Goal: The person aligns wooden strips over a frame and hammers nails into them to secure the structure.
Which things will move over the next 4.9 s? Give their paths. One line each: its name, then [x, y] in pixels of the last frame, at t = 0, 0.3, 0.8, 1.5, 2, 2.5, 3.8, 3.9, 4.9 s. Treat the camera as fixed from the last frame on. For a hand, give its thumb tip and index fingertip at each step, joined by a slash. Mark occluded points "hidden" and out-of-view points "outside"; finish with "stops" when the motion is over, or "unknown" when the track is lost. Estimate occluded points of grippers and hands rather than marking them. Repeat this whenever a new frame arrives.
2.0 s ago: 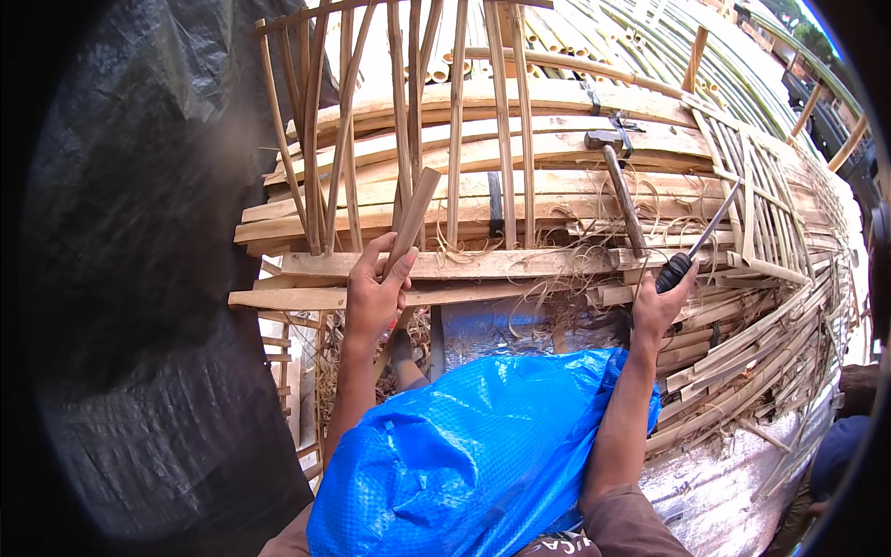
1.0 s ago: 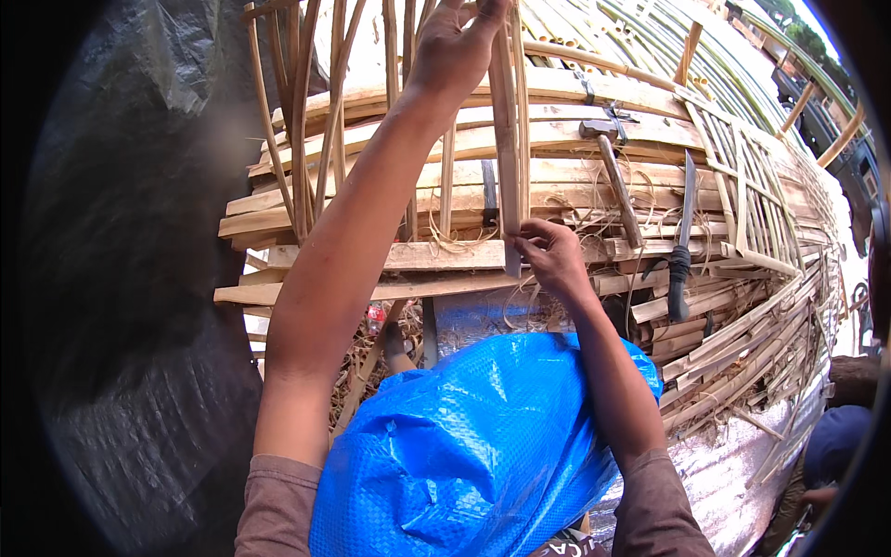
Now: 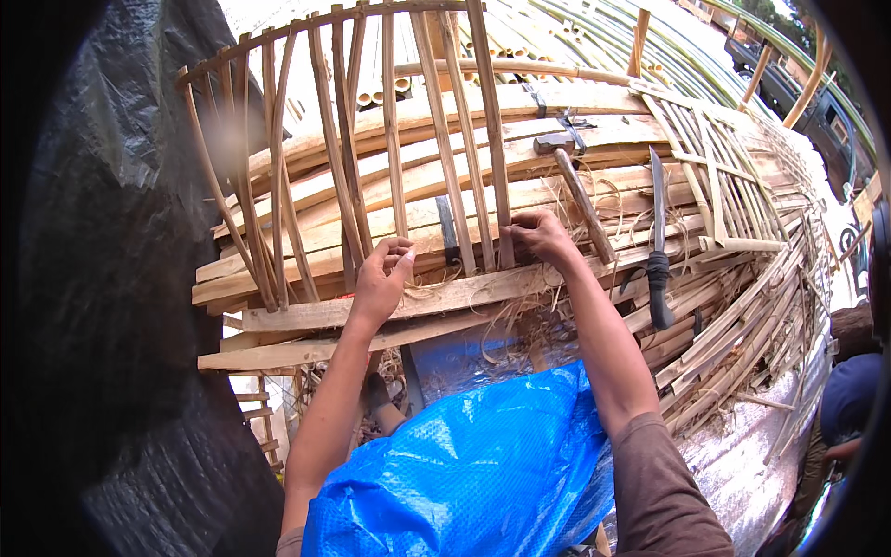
single flat bamboo strip: [496, 128] [508, 134] [518, 131] [525, 128] [473, 216] [464, 260] [478, 294] stops
slatted bamboo frame with crossbar: [347, 146] [347, 146] [343, 153] [257, 142] [299, 251] [327, 278] [344, 326] [346, 326] [350, 316]
left hand: [410, 253]/[408, 243] [388, 226]/[360, 200] [369, 183]/[353, 183] [277, 169]/[270, 166] [314, 304]/[307, 293] [342, 307]/[338, 298] [363, 351]/[354, 339] [365, 352]/[354, 340] [376, 359]/[363, 351]
right hand: [503, 229]/[504, 225] [512, 225]/[510, 220] [514, 223]/[512, 222] [516, 224]/[513, 221] [478, 298]/[475, 295] [490, 353]/[491, 352] [499, 392]/[502, 385] [499, 390]/[502, 383] [435, 220]/[454, 176]

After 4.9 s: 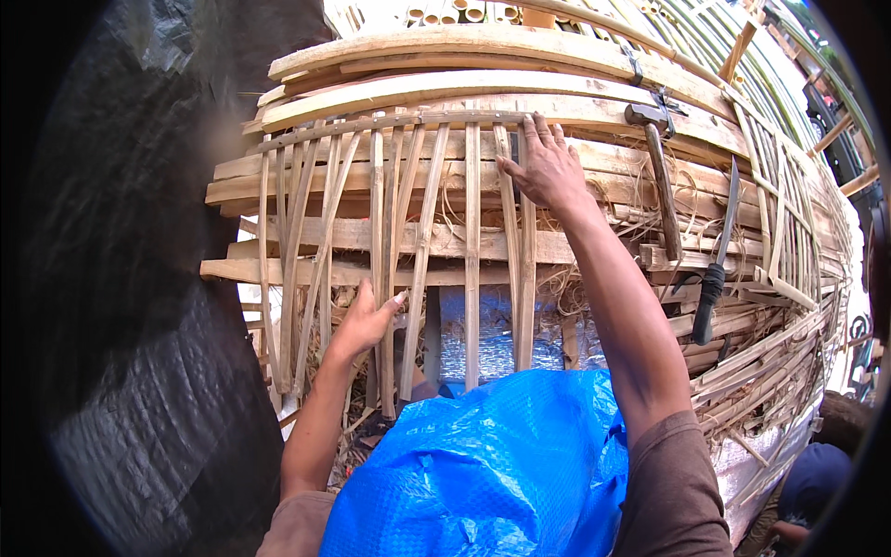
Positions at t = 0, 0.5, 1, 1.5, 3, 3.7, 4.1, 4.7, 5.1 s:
slatted bamboo frame with crossbar: [383, 244] [385, 235] [380, 238] [389, 217] stops
small metal nail: hidden hidden hidden hidden hidden hidden [677, 262] [526, 112] [524, 115]
left hand: [401, 296]/[385, 283] [402, 233]/[382, 209] [503, 140]/[493, 113] [507, 145]/[482, 109] [492, 136]/[492, 107] [523, 141]/[499, 112] [528, 144]/[500, 113] [533, 148]/[508, 114] [533, 145]/[507, 117]
right hand: [501, 157]/[530, 116] [499, 158]/[531, 116] [498, 172]/[528, 122] [618, 282]/[624, 250] [656, 518]/[655, 519] [741, 459]/[743, 456] [691, 276]/[685, 262] [529, 105]/[528, 102] [524, 107]/[527, 101]

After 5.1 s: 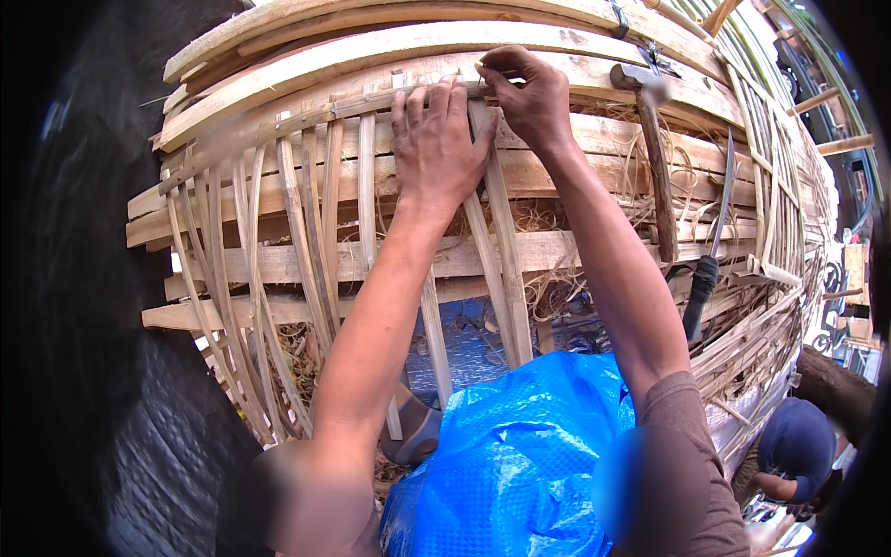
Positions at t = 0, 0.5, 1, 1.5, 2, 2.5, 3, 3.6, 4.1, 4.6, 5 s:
hammer with wooden handle: [656, 150] [656, 150] [656, 150] [656, 150] [649, 145] [662, 120] [539, 99] [554, 89] [542, 101] [540, 83] [544, 100]
left hand: [495, 118]/[458, 82] [477, 90]/[460, 85] [470, 82]/[464, 78] [459, 79]/[450, 82] [464, 79]/[457, 80] [469, 85]/[466, 83] stops
right hand: [482, 68]/[484, 61] [481, 70]/[485, 71] [475, 72]/[479, 71] [689, 227]/[694, 215] [643, 210]/[670, 188] [656, 163]/[661, 153] [570, 182]/[585, 136] [573, 174]/[589, 125] [569, 180]/[584, 129] [564, 178]/[581, 126] [563, 183]/[579, 133]

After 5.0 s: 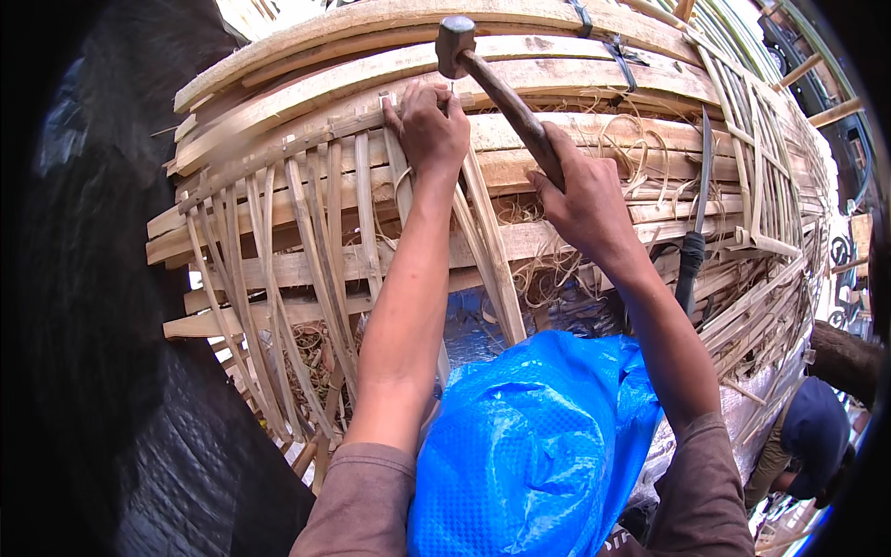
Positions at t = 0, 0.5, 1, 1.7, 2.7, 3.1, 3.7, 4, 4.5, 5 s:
hammer with wooden handle: [510, 104] [507, 90] [508, 111] [499, 111] [500, 114] [500, 103] [559, 104] [555, 111] stops
small metal nail: [451, 89] [450, 91] [454, 90] [453, 90] [451, 89] [450, 89] [446, 93] [438, 91] stops
left hand: [451, 98]/[448, 98] [451, 98]/[449, 98] [452, 98]/[450, 99] [450, 96]/[450, 96] [449, 95]/[449, 95] [449, 95]/[449, 94] [451, 98]/[445, 94] [448, 90]/[438, 89] [446, 85]/[431, 78] [448, 83]/[437, 80]
right hand: [534, 175]/[544, 129] [532, 172]/[542, 122] [530, 180]/[539, 134] [524, 183]/[534, 133] [524, 190]/[535, 139] [521, 180]/[535, 129] [548, 163]/[566, 135] [543, 166]/[562, 143] stops

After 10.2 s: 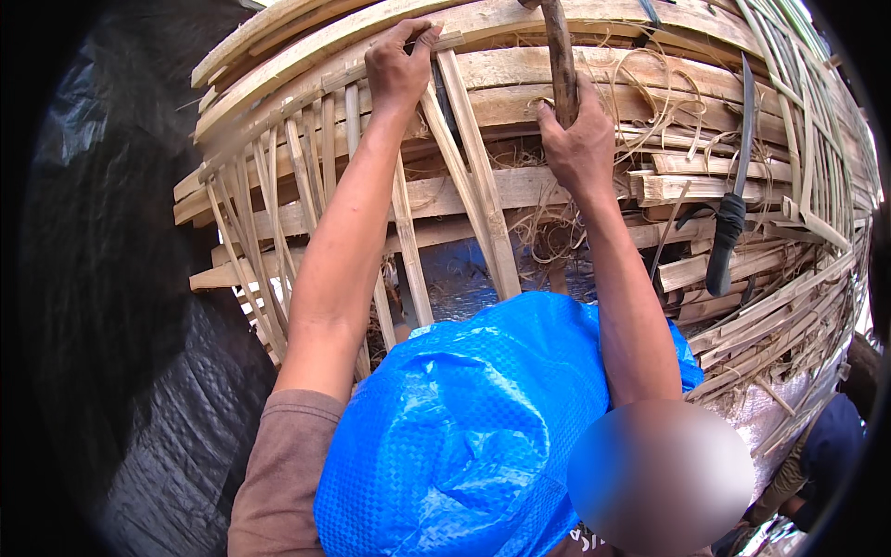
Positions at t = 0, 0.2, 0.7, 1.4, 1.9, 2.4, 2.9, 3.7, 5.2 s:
hammer with wooden handle: [560, 47] [562, 47] [508, 29] [488, 6] [488, 41] [489, 21] [483, 41] [482, 28] [513, 30]
small metal nail: [433, 26] [435, 27] [443, 33] [446, 31] [451, 27] [447, 28] [454, 24] [444, 27] [446, 32]
left hand: [443, 28]/[431, 27] [447, 28]/[427, 24] [454, 31]/[442, 30] [456, 32]/[445, 31] [457, 29]/[446, 30] [456, 30]/[444, 29] [458, 30]/[445, 29] [456, 29]/[441, 26] [422, 48]/[431, 42]
right hand: [545, 106]/[568, 83] [548, 103]/[570, 79] [535, 112]/[547, 64] [525, 103]/[537, 37] [527, 114]/[535, 53] [518, 100]/[527, 38] [514, 111]/[517, 48] [520, 106]/[526, 40] [532, 113]/[552, 52]

